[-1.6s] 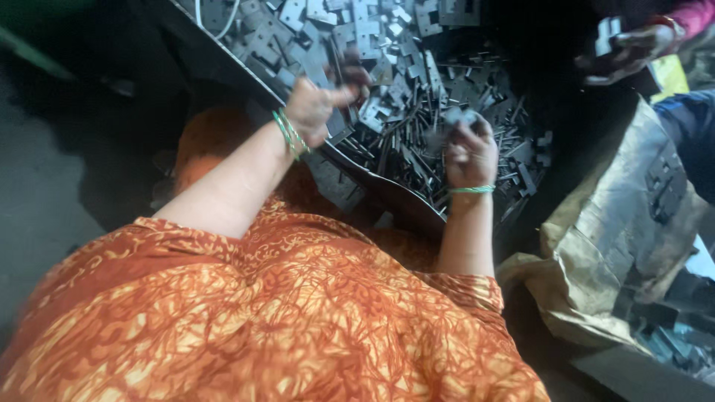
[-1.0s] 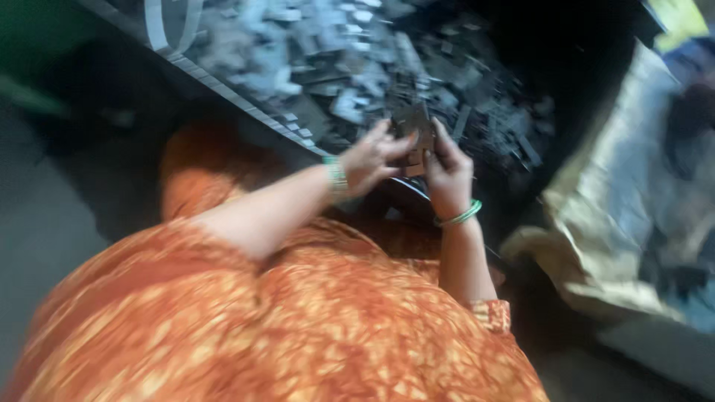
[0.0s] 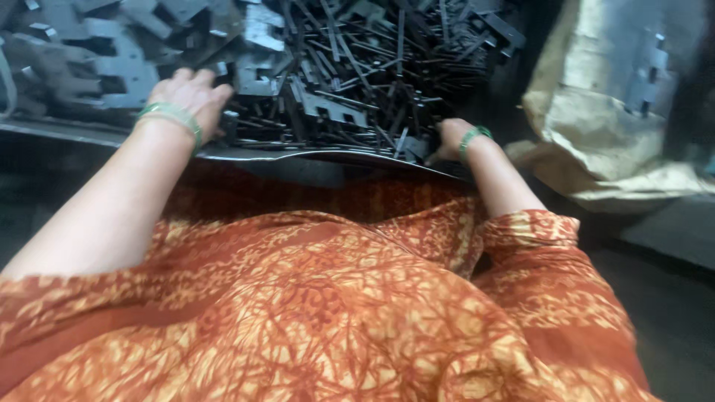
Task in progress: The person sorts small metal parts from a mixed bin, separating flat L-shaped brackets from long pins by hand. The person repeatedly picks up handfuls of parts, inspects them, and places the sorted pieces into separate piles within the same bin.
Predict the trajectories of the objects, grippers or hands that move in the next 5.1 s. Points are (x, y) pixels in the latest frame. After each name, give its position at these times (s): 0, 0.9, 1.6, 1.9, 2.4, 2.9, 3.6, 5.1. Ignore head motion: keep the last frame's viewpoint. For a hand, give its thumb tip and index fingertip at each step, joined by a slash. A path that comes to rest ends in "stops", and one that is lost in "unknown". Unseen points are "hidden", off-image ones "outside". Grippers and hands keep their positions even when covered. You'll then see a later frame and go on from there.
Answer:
notched steel hinge plate: hidden (291, 59) (234, 89) (206, 90) (296, 115) (620, 60) (602, 143) (602, 143)
left hand: (218, 134)/(222, 99) (314, 67)/(300, 60) (249, 51)/(283, 46) (271, 59)/(292, 52) (312, 61)/(344, 81) (300, 81)/(268, 29) (231, 16)/(247, 22) (301, 114)/(299, 104)
right hand: (431, 163)/(441, 135) (471, 92)/(474, 81) (389, 88)/(387, 76) (399, 93)/(387, 78) (354, 126)/(358, 97) (610, 65)/(653, 46) (407, 58)/(426, 52) (427, 128)/(431, 102)

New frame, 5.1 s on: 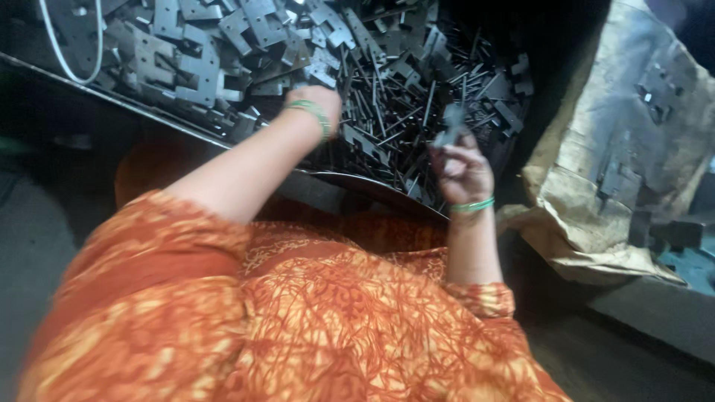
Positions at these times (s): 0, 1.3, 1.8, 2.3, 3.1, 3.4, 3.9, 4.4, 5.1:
small notched steel hinge plate: (449, 130) hidden (635, 160) (635, 160) hidden hidden hidden hidden hidden
notched steel hinge plate: hidden (347, 137) (270, 87) (338, 138) (392, 164) (431, 148) (712, 180) hidden hidden
left hand: (325, 124)/(323, 114) (347, 130)/(344, 114) (276, 106)/(293, 60) (332, 133)/(337, 127) (405, 139)/(393, 156) (306, 129)/(310, 113) (306, 133)/(314, 120) (303, 126)/(312, 121) (343, 79)/(354, 33)
right hand: (449, 147)/(454, 122) (585, 126)/(613, 100) (410, 82)/(424, 58) (430, 105)/(437, 92) (398, 179)/(404, 155) (438, 159)/(435, 137) (689, 195)/outside (417, 82)/(443, 54) (488, 121)/(492, 107)

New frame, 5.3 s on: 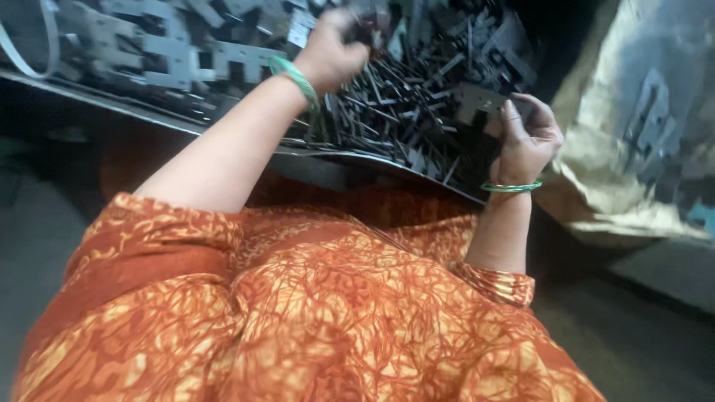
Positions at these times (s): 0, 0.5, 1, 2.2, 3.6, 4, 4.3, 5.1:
notched steel hinge plate: (366, 28) (348, 66) (373, 153) (670, 118) (670, 118) (670, 118) (670, 118) hidden
small notched steel hinge plate: (483, 108) (467, 128) (386, 154) (674, 118) (674, 118) (674, 118) (674, 118) hidden
notched steel hinge plate: hidden hidden hidden (381, 118) (338, 99) (279, 102) (308, 123) (418, 190)
small notched steel hinge plate: hidden hidden hidden hidden hidden (455, 130) (467, 130) (423, 191)
left hand: (375, 52)/(376, 30) (350, 92)/(353, 80) (363, 106)/(403, 115) (342, 92)/(347, 108) (320, 106)/(323, 98) (258, 58)/(266, 58) (307, 94)/(314, 82) (396, 121)/(423, 149)
right hand: (507, 111)/(515, 103) (475, 146)/(478, 124) (407, 162)/(387, 151) (439, 180)/(430, 158) (449, 184)/(440, 158) (447, 127)/(442, 120) (461, 136)/(462, 128) (406, 196)/(407, 163)

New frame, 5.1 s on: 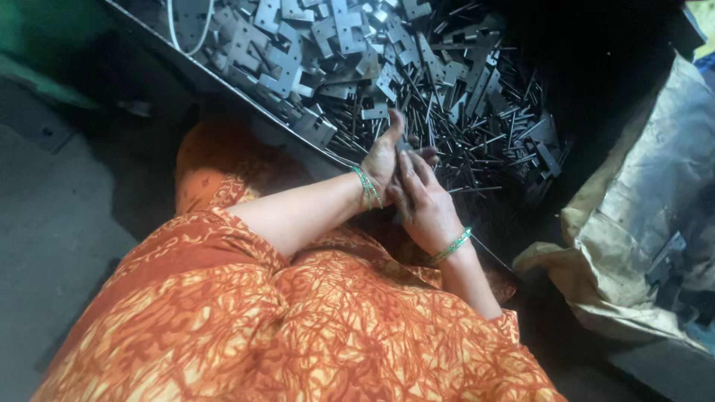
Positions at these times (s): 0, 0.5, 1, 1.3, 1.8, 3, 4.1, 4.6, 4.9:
notched steel hinge plate: (404, 168) (635, 140) (666, 173) (666, 173) (666, 173) hidden hidden hidden hidden
small notched steel hinge plate: (409, 170) (634, 145) (669, 174) (669, 174) (669, 174) hidden hidden hidden hidden
notched steel hinge plate: hidden hidden (339, 96) (323, 119) (335, 123) hidden hidden hidden hidden
small notched steel hinge plate: hidden hidden hidden hidden hidden (442, 113) (500, 120) (608, 146) hidden
left hand: (396, 119)/(421, 149) (295, 91)/(292, 88) (349, 145)/(342, 123) (310, 85)/(317, 104) (328, 123)/(334, 105) (348, 125)/(349, 108) (359, 99)/(342, 85) (308, 86)/(308, 74) (307, 36)/(299, 20)
right hand: (399, 191)/(402, 158) (575, 162)/(602, 143) (519, 109)/(525, 92) (405, 93)/(452, 50) (440, 100)/(462, 77) (449, 115)/(443, 107) (505, 146)/(515, 123) (511, 113)/(534, 86) (408, 100)/(412, 79)

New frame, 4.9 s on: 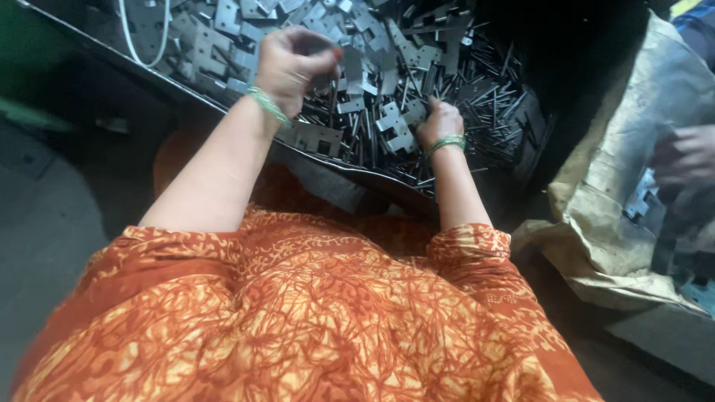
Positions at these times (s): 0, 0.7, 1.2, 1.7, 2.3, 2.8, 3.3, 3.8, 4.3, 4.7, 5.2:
small notched steel hinge plate: hidden (463, 177) (452, 188) (457, 182) (408, 190) (481, 201) (633, 137) (655, 199) hidden hidden hidden
notched steel hinge plate: hidden hidden hidden (378, 126) (380, 177) (479, 203) (631, 138) (651, 199) hidden hidden hidden
notched steel hinge plate: hidden hidden hidden hidden hidden hidden hidden (353, 76) (359, 112) (350, 118) hidden
small notched steel hinge plate: hidden hidden hidden (398, 154) (398, 154) (398, 154) (398, 154) (419, 146) (500, 171) (513, 188) (514, 170)
left hand: (338, 59)/(330, 42) (373, 134)/(373, 127) (361, 131)/(356, 107) (381, 118)/(382, 119) (399, 134)/(414, 146) (365, 167)/(350, 158) (275, 149)/(273, 144) (353, 105)/(353, 49) (345, 113)/(343, 111) (342, 114)/(340, 113) (382, 72)/(390, 73)
right hand: (424, 121)/(429, 99) (467, 166)/(477, 154) (460, 176)/(460, 162) (470, 176)/(462, 165) (427, 190)/(408, 178) (476, 190)/(470, 164) (608, 157)/(624, 136) (384, 154)/(384, 126) (468, 161)/(475, 154) (480, 174)/(486, 168) (483, 156)/(480, 144)

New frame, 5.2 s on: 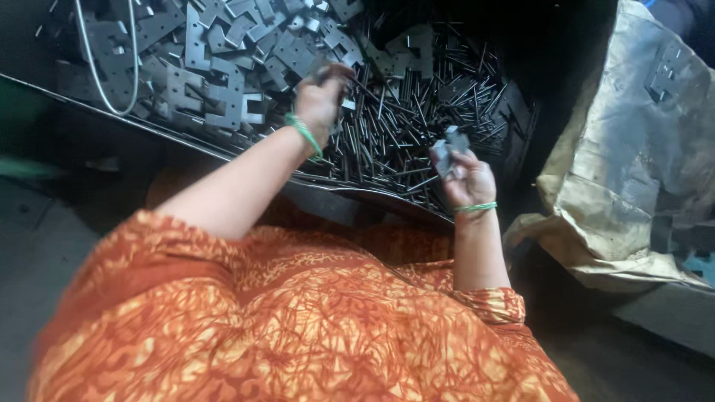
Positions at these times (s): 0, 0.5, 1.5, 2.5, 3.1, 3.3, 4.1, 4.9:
small notched steel hinge plate: (450, 151) (401, 151) hidden hidden hidden hidden hidden hidden
small notched steel hinge plate: hidden hidden hidden hidden (405, 144) (426, 130) (447, 129) (622, 149)
left hand: (341, 79)/(350, 80) (420, 142)/(413, 137) (306, 125)/(309, 130) (331, 114)/(330, 113) (347, 120)/(355, 112) (349, 77)/(352, 77) (284, 71)/(279, 54) (274, 81)/(271, 38)
right hand: (457, 148)/(454, 136) (415, 168)/(422, 134) (368, 89)/(389, 80) (385, 144)/(394, 137) (396, 144)/(404, 144) (425, 141)/(429, 124) (457, 154)/(456, 127) (415, 81)/(417, 67)

